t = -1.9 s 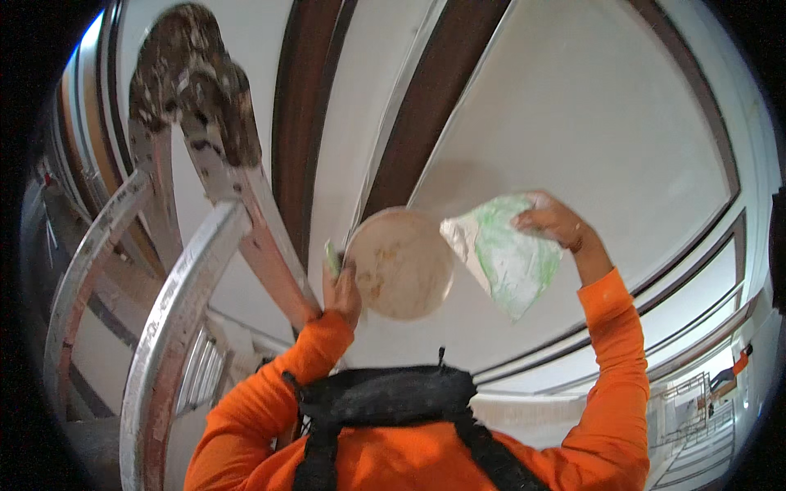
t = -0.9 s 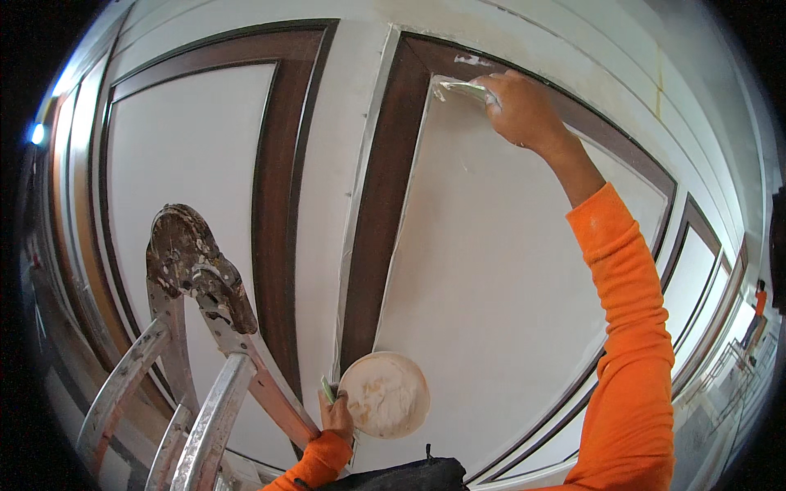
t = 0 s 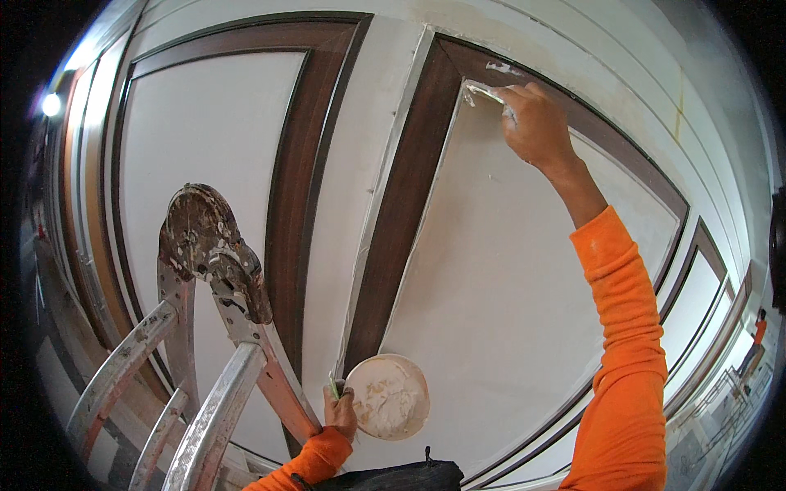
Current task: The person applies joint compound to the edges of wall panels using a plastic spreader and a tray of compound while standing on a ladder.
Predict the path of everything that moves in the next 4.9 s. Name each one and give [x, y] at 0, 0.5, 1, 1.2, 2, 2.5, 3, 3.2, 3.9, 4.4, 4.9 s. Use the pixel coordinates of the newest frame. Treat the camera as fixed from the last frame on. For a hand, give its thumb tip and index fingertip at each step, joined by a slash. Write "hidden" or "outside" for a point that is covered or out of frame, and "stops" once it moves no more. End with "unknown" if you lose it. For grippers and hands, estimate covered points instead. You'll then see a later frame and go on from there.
green plastic spreader: [489, 95] [466, 170] [492, 93] [492, 93] [507, 108] [495, 89] [493, 94] [483, 90] [508, 113] [486, 243] [496, 99]
right hand: [509, 112]/[498, 90] [499, 175]/[484, 158] [514, 109]/[505, 89] [508, 106]/[500, 87] [522, 130]/[513, 108] [510, 103]/[501, 82] [510, 109]/[504, 90] [500, 109]/[494, 90] [521, 137]/[516, 112] [483, 259]/[470, 238] [512, 117]/[503, 94]

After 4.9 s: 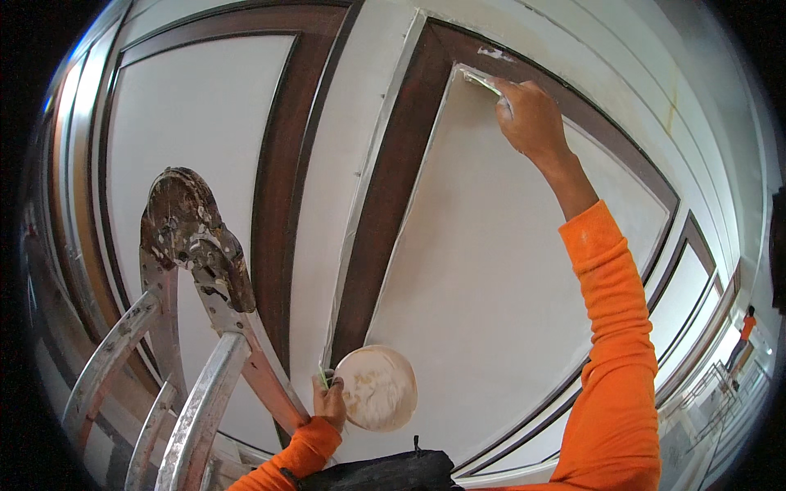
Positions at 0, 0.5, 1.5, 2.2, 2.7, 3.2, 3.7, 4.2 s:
green plastic spreader: [486, 83] [455, 248] [493, 215] [439, 223] [438, 292] [481, 172] [481, 106] [449, 259]
left hand: [337, 379]/[332, 374] [339, 384]/[334, 380] [340, 391]/[340, 383] [342, 390]/[338, 380] stops
right hand: [503, 102]/[494, 78] [436, 278]/[427, 256] [506, 223]/[505, 206] [457, 250]/[449, 223] [430, 302]/[415, 276] [460, 196]/[451, 168] [495, 128]/[484, 102] [433, 285]/[422, 261]

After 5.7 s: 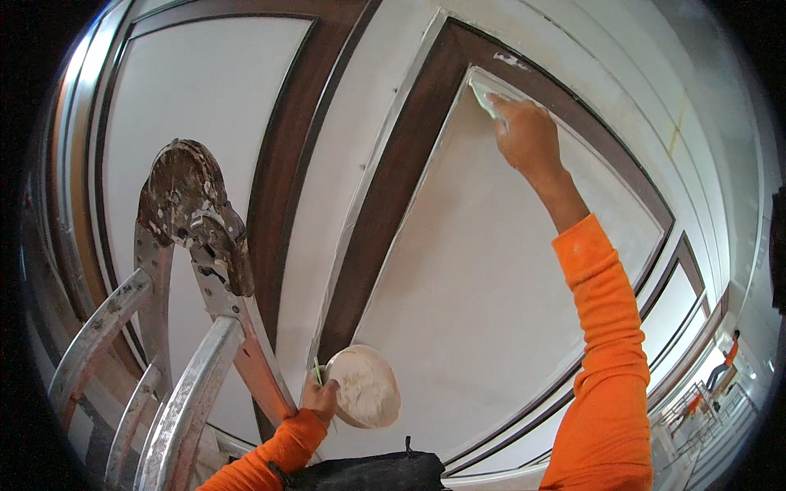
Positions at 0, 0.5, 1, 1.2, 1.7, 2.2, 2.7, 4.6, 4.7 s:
green plastic spreader: [494, 95] [426, 309] [491, 109] [468, 197] [456, 279] [423, 293] [366, 269] [454, 244] [445, 258]
round tray of joint compound: [364, 387] [364, 388] [362, 387] [358, 388] [362, 389] [365, 430] [347, 416] [359, 413] [361, 413]
left hand: [334, 384]/[328, 372] [335, 385]/[329, 372] [334, 383]/[328, 371] [332, 385]/[325, 373] [333, 389]/[332, 382] [339, 422]/[338, 431] [334, 413]/[332, 418] [336, 405]/[334, 411] [337, 405]/[336, 412]
right hand: [499, 124]/[493, 98] [422, 316]/[416, 299] [505, 133]/[500, 107] [463, 227]/[454, 200] [471, 282]/[464, 272] [412, 315]/[434, 288] [343, 295]/[380, 268] [432, 264]/[428, 232] [419, 277]/[415, 246]

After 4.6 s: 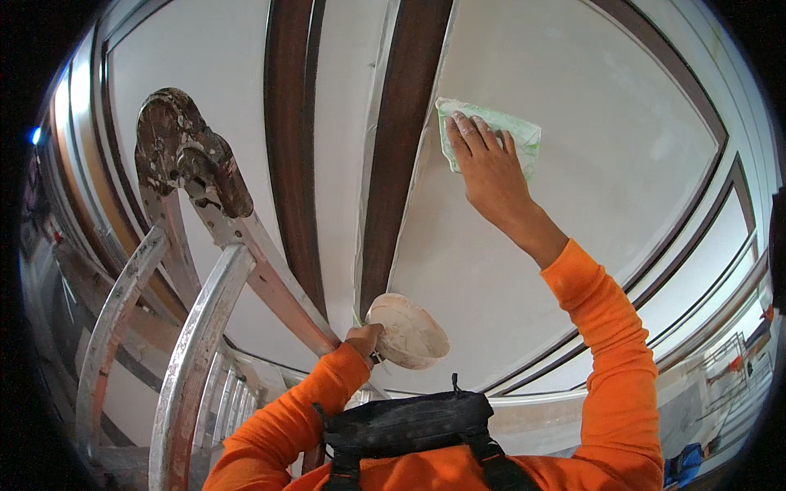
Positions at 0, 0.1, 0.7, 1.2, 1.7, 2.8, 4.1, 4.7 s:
green plastic spreader: [489, 135] [482, 152] [487, 160] [453, 259] [479, 163] [472, 175] [508, 200] [502, 89]
right hand: [467, 159]/[457, 124] [455, 175]/[446, 142] [469, 185]/[460, 151] [438, 284]/[427, 259] [456, 192]/[444, 159] [491, 200]/[481, 164] [538, 196]/[527, 181] [475, 115]/[465, 82]

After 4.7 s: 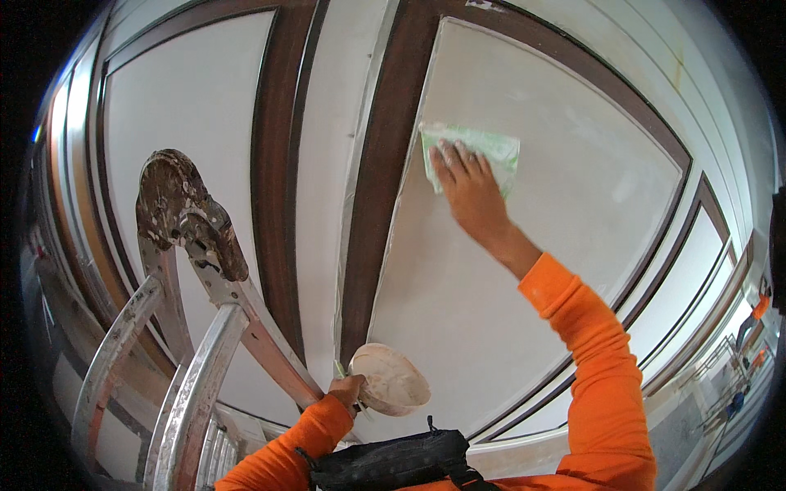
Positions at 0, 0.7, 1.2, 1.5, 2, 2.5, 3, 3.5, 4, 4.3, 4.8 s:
green plastic spreader: [472, 156] [484, 122] [430, 307] [467, 257] [486, 229] [568, 45] outside [504, 3] outside [515, 12] outside
left hand: [364, 374]/[362, 383] [367, 373]/[366, 381] [363, 374]/[361, 380] [362, 373]/[361, 379] [344, 370]/[343, 370] [358, 366]/[355, 371] [369, 372]/[361, 370] [368, 372]/[365, 367] [362, 366]/[357, 362] stops
right hand: [447, 181]/[439, 151] [476, 145]/[463, 116] [422, 326]/[411, 307] [487, 248]/[477, 238] [518, 208]/[506, 200] [588, 67]/[578, 40] outside [492, 13]/outside outside [539, 3]/[527, 7] outside

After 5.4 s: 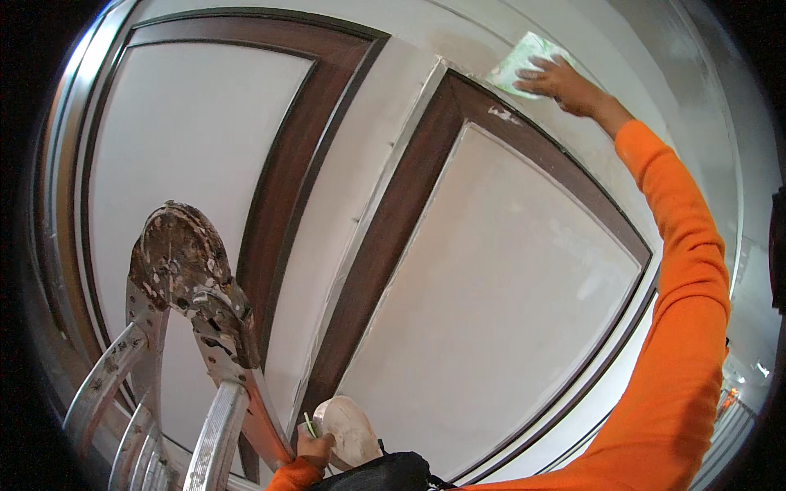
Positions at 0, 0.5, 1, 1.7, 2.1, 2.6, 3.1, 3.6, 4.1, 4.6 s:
green plastic spreader: [528, 66] [570, 86] [551, 78] [582, 102] [504, 48] [550, 53] [540, 71] [562, 78] [529, 59] [609, 128]
right hand: [558, 90]/[519, 83] [597, 103]/[566, 94] [575, 95]/[546, 97] [601, 115]/[571, 111] [535, 64]/[494, 58] [575, 68]/[542, 62] [566, 83]/[533, 83] [587, 93]/[558, 88] [557, 69]/[526, 73] [627, 138]/[608, 138]

